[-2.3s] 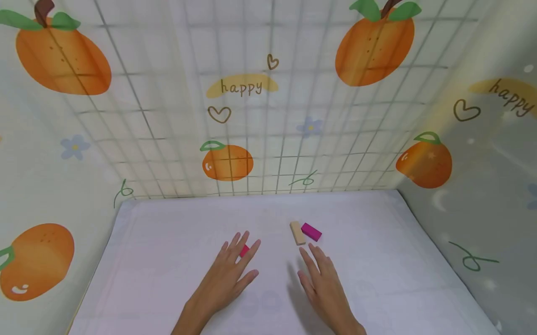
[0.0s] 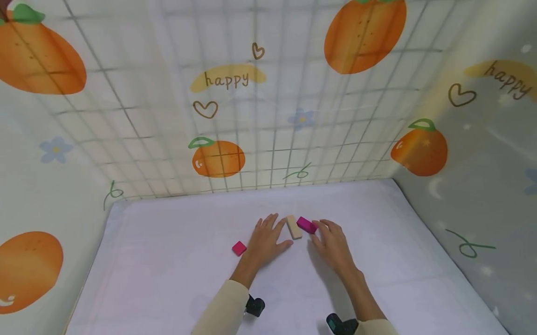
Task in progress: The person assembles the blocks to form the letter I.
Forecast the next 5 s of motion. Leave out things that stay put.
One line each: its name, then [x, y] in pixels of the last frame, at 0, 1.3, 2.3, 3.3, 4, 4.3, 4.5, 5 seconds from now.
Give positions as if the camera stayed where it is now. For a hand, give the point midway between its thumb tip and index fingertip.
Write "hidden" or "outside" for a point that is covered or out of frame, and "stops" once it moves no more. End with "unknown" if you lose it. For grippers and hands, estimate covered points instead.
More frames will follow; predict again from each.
long natural wood block: [294, 227] [294, 226] [286, 229] [269, 240] [260, 254] [260, 257] [261, 260] [263, 267]
magenta rectangular block: [306, 225] [306, 225] [306, 227] [300, 232] [297, 244] [296, 251] [295, 257] [293, 267]
left hand: [305, 227] [309, 223] [302, 226] [287, 238] [279, 249] [279, 253] [280, 257] [281, 263]
right hand: [328, 226] [327, 226] [327, 226] [321, 232] [319, 243] [318, 250] [317, 255] [316, 266]

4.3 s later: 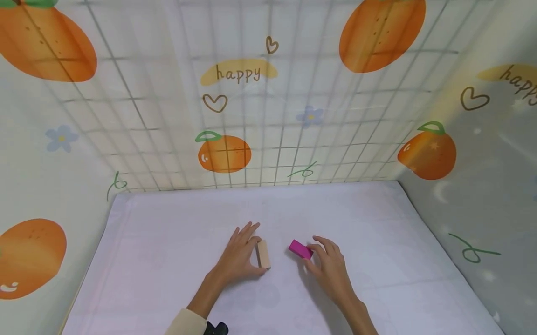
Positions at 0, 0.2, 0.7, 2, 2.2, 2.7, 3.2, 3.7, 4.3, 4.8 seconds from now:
long natural wood block: [263, 254] [265, 258] [266, 265] stops
magenta rectangular block: [300, 249] [299, 255] [297, 265] [290, 283] [288, 288] [286, 291] [282, 294] [275, 301] [271, 303] [269, 300]
left hand: [282, 251] [283, 255] [284, 261] [284, 265] [284, 264] [283, 264] [280, 268] [279, 289] [283, 299] [285, 298]
right hand: [321, 250] [320, 254] [319, 265] [311, 281] [310, 286] [307, 291] [303, 295] [294, 302] stops

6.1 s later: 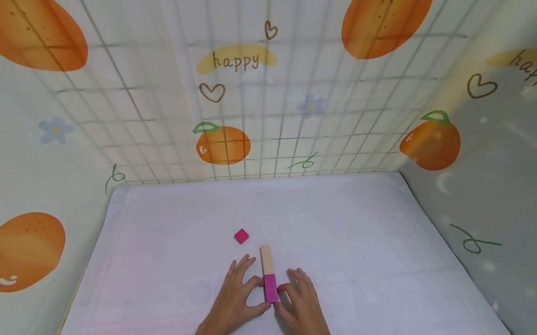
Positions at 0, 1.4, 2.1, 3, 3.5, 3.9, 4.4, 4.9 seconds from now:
small pink-red square block: [242, 236] [242, 236] [242, 235] [243, 231] [256, 230] [263, 231] [264, 234] [264, 236]
left hand: [284, 289] [258, 238] [255, 236] [257, 232] [269, 229] [276, 230] stops
right hand: [293, 291] [294, 251] [288, 249] [287, 253] stops

